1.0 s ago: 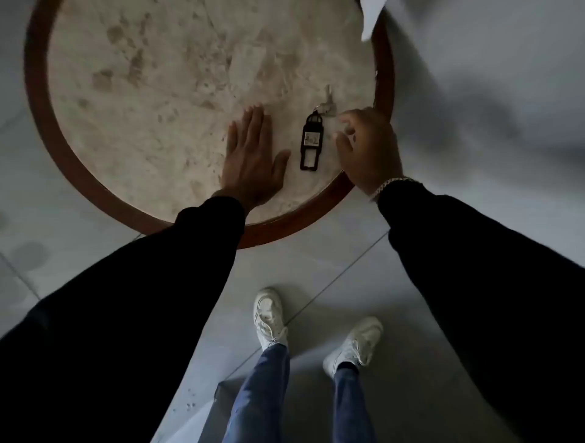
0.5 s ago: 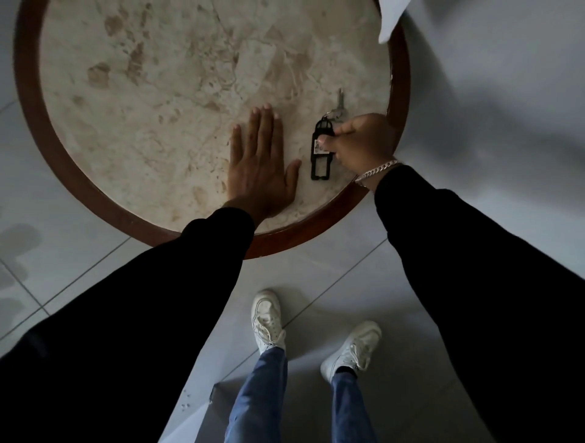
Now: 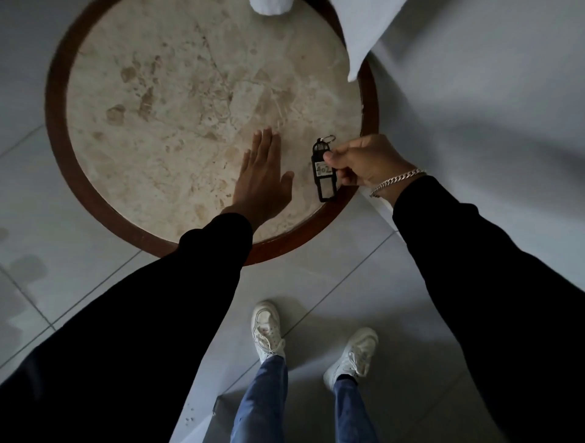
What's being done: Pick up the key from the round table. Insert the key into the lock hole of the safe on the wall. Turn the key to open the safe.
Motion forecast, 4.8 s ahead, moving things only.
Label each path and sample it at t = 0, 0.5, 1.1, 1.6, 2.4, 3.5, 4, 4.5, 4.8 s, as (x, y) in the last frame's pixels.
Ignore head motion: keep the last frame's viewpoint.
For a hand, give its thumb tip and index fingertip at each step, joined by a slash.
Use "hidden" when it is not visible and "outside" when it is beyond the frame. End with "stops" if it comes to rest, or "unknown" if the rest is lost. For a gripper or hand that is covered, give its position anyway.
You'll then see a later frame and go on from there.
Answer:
key with black numbered key tag: (324, 169) (467, 161) hidden hidden hidden hidden hidden hidden hidden
left hand: (290, 168)/(272, 130) (417, 92)/(403, 7) unknown
right hand: (323, 159)/(328, 160) (466, 144)/(459, 143) unknown

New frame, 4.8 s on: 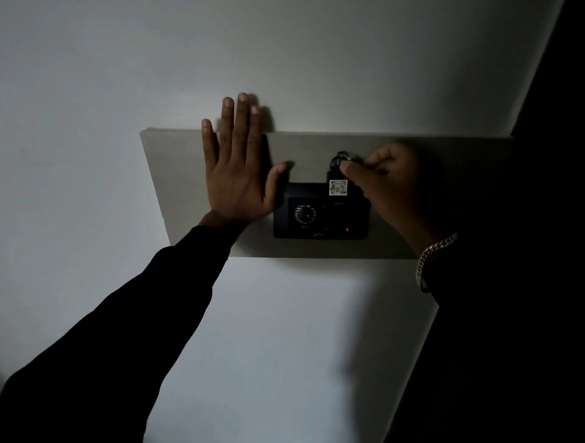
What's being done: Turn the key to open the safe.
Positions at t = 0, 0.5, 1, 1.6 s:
right hand: (347, 160)/(366, 163) (351, 168)/(349, 151) (361, 152)/(347, 147) (349, 161)/(343, 156)

